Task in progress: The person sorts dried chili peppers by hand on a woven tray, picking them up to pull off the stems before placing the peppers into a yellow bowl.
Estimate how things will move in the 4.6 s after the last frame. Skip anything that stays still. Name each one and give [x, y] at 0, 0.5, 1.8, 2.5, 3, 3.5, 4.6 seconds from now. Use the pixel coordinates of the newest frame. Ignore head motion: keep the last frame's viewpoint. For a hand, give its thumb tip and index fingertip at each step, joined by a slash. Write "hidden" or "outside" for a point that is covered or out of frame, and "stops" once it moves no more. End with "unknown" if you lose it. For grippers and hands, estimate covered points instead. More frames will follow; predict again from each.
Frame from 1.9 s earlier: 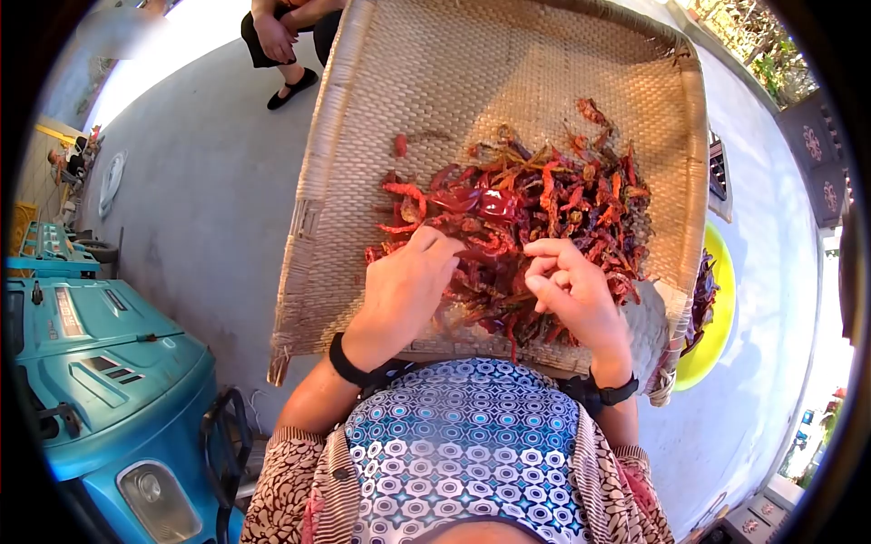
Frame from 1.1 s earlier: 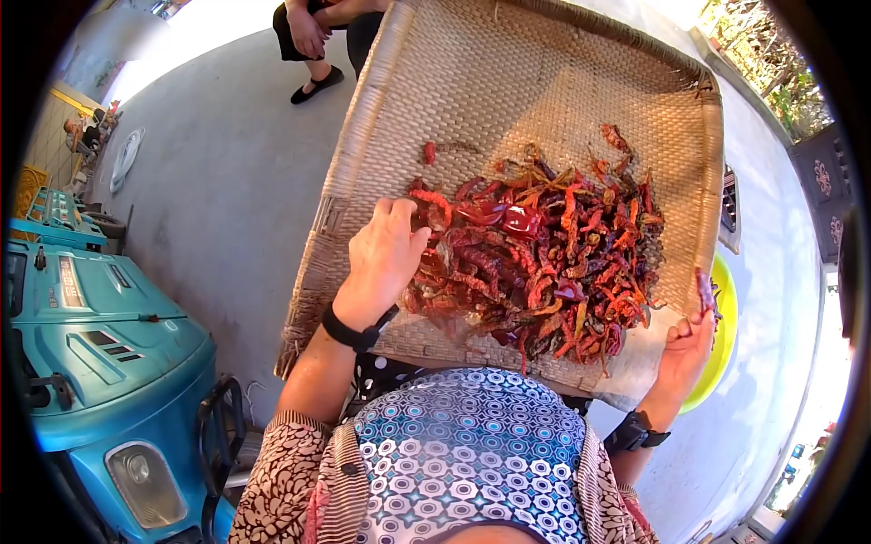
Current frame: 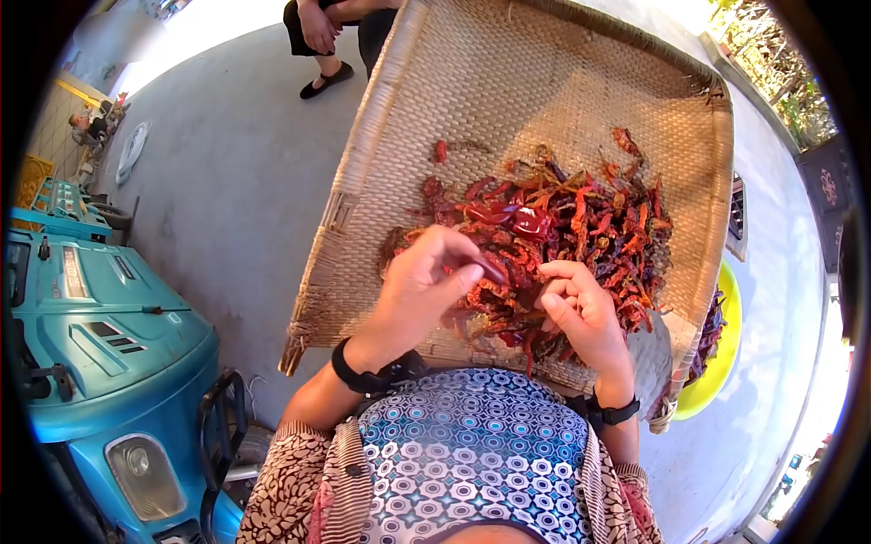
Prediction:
smooth dark red chili pepper: [487, 268] [555, 288] hidden hidden hidden hidden hidden
glossy red chili pepper: [490, 212] [490, 212] [671, 278] hidden hidden hidden hidden
wide glossy red chili pepper: [532, 222] [532, 222] [535, 222] [558, 281] [713, 283] hidden hidden
left hand: [474, 273]/[472, 254] [547, 285]/[545, 272] [517, 245]/[527, 211] [530, 275]/[538, 266] [545, 299]/[554, 280] [559, 301]/[568, 284] [528, 298]/[530, 282]
right hand: [546, 298]/[541, 281] [559, 305]/[554, 295] [696, 290]/[687, 282] [592, 292]/[598, 260] [729, 310]/[720, 290] [589, 311]/[594, 294] [583, 316]/[586, 294]

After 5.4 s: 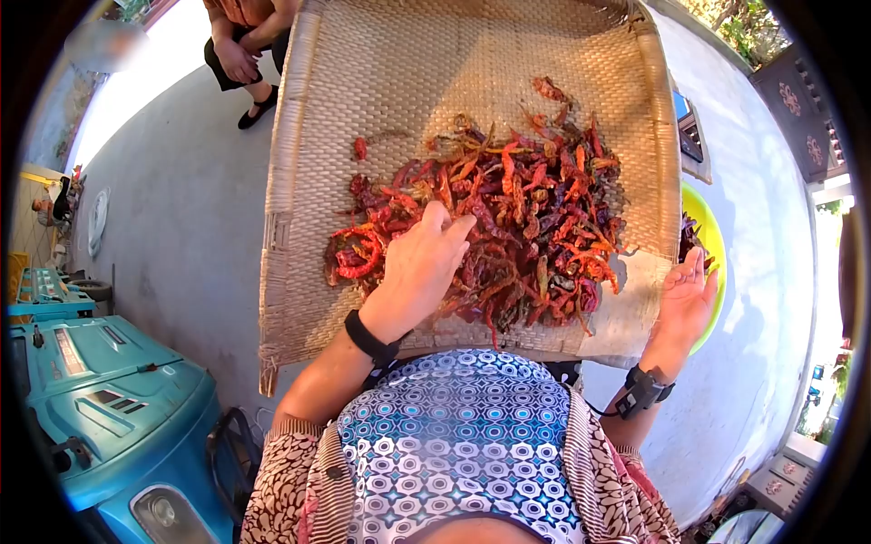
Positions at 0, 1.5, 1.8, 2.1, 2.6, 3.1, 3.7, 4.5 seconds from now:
dark red chili pepper: hidden hidden hidden [472, 248] [615, 212] hidden hidden hidden
long reddish-brown chili pepper: hidden hidden hidden hidden hidden [464, 252] [503, 278] hidden
left hand: [460, 248]/[468, 226] [434, 251]/[441, 237] [438, 247]/[442, 238] [453, 252]/[456, 241] [443, 274]/[439, 245] [440, 259]/[438, 249] [466, 264]/[468, 267] [440, 277]/[440, 262]
right hand: [712, 264]/[703, 248] [697, 253]/[686, 238] [527, 259]/[523, 243] [482, 266]/[488, 240] [635, 225]/[627, 221] [672, 249]/[664, 239] [511, 303]/[512, 284] [669, 264]/[656, 243]

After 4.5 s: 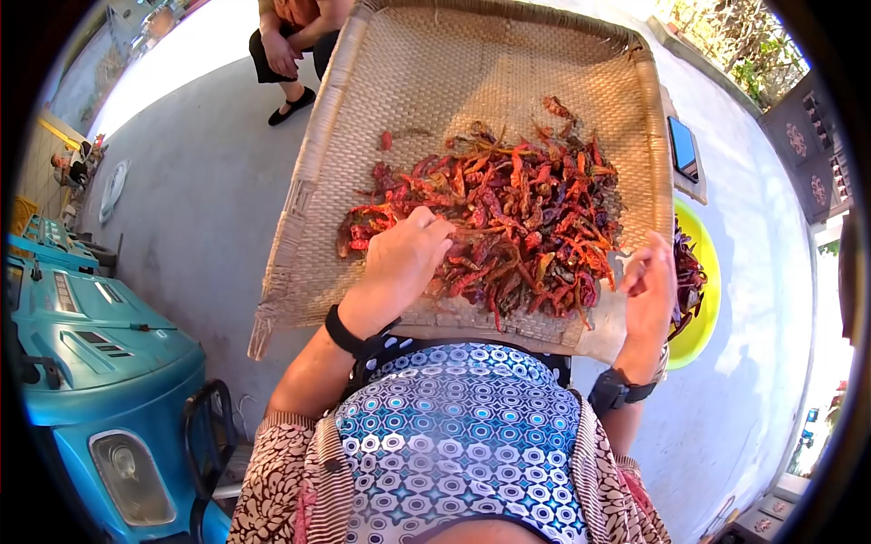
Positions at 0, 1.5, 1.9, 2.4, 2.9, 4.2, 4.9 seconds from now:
slender red chili pepper: hidden [498, 258] [509, 262] [514, 268] [695, 250] hidden hidden
left hand: [448, 246]/[449, 233] [470, 262]/[467, 249] [482, 263]/[481, 249] [494, 267]/[492, 256] [499, 276]/[491, 269] [517, 269]/[522, 257] [509, 283]/[509, 267]
right hand: [660, 250]/[647, 234] [526, 272]/[524, 269] [543, 266]/[538, 268] [538, 275]/[534, 274] [688, 263]/[677, 249] [548, 277]/[550, 268] [692, 271]/[675, 254]

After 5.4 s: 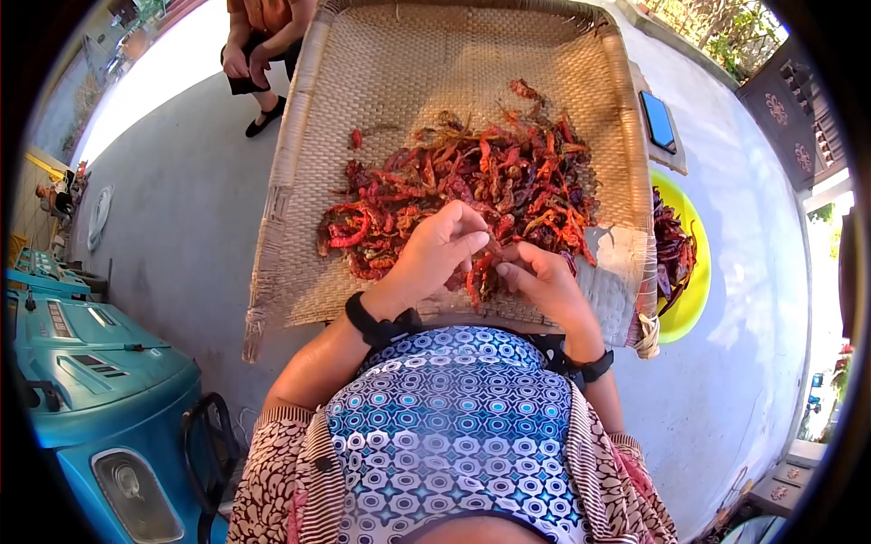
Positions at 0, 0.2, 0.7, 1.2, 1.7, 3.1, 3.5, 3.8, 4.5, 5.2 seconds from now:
left hand: [486, 238]/[483, 232] [488, 249]/[485, 239] [494, 256]/[500, 230] [501, 261]/[492, 261] [464, 226]/[454, 210] [469, 281]/[465, 272] [481, 270]/[478, 259] [444, 199]/[457, 179] [462, 247]/[463, 235] [440, 214]/[445, 200]
right hand: [497, 270]/[499, 265] [514, 266]/[513, 266] [591, 239]/[579, 231] [501, 293]/[504, 286] [688, 240]/[671, 221] [658, 229]/[638, 217] [506, 271]/[508, 261] [655, 225]/[643, 217] [493, 247]/[494, 219] [643, 226]/[648, 214]

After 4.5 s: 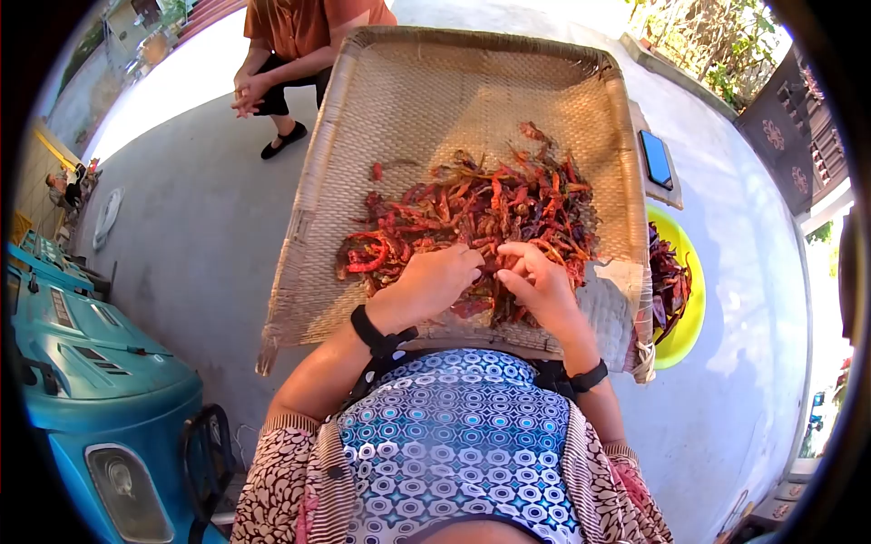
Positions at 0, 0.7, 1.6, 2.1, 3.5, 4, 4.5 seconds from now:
pile of dried chili peppers: [480, 228] [480, 228] [480, 228] [484, 240] [478, 249] [474, 252] [468, 255]
left hand: [474, 277]/[475, 266] [455, 246]/[460, 234] [459, 243]/[460, 234] [425, 196]/[410, 178] [436, 241]/[443, 202] [438, 262]/[435, 214] [435, 239]/[438, 223]
right hand: [503, 277]/[504, 251] [638, 258]/[643, 247] [533, 270]/[533, 281] [636, 236]/[627, 228] [453, 227]/[452, 208] [536, 179]/[543, 170] [539, 261]/[535, 246]

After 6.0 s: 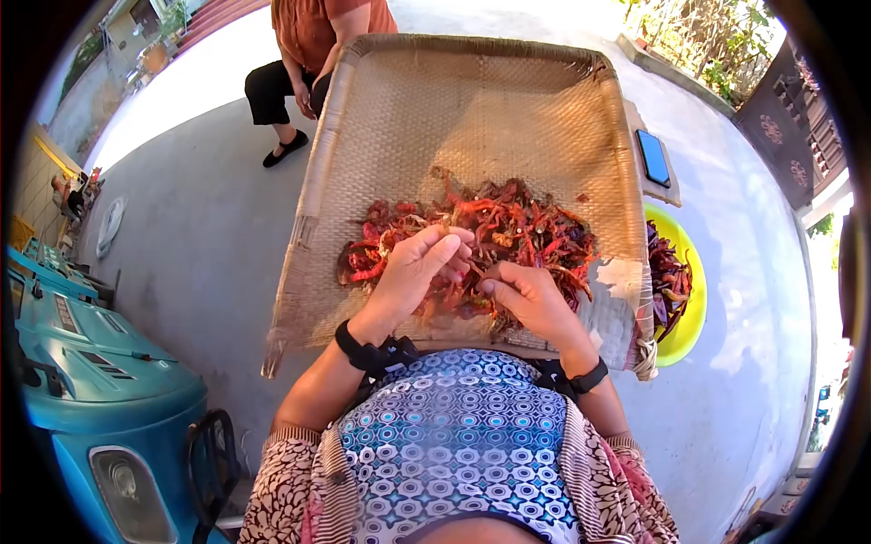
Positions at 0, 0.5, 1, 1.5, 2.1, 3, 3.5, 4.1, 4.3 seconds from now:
thin brownish chili pepper: [475, 269] [684, 254] hidden hidden hidden hidden hidden hidden hidden
thin orange-red chili pepper: hidden hidden [472, 256] [680, 248] hidden hidden hidden hidden hidden
long orange-red chili pepper: hidden hidden hidden hidden hidden [432, 241] [532, 245] hidden hidden
left hand: [451, 235]/[467, 235] [437, 262]/[436, 244] [447, 263]/[451, 249] [425, 279]/[435, 263] [446, 270]/[444, 262] [409, 242]/[412, 233] [428, 260]/[434, 240] [450, 251]/[453, 244] [449, 257]/[450, 247]
right hand: [485, 286]/[485, 286] [677, 258]/[664, 242] [497, 270]/[493, 264] [677, 261]/[664, 247] [471, 302]/[465, 283] [540, 262]/[532, 255] [548, 265]/[537, 276] [560, 269]/[552, 258] [498, 296]/[503, 303]

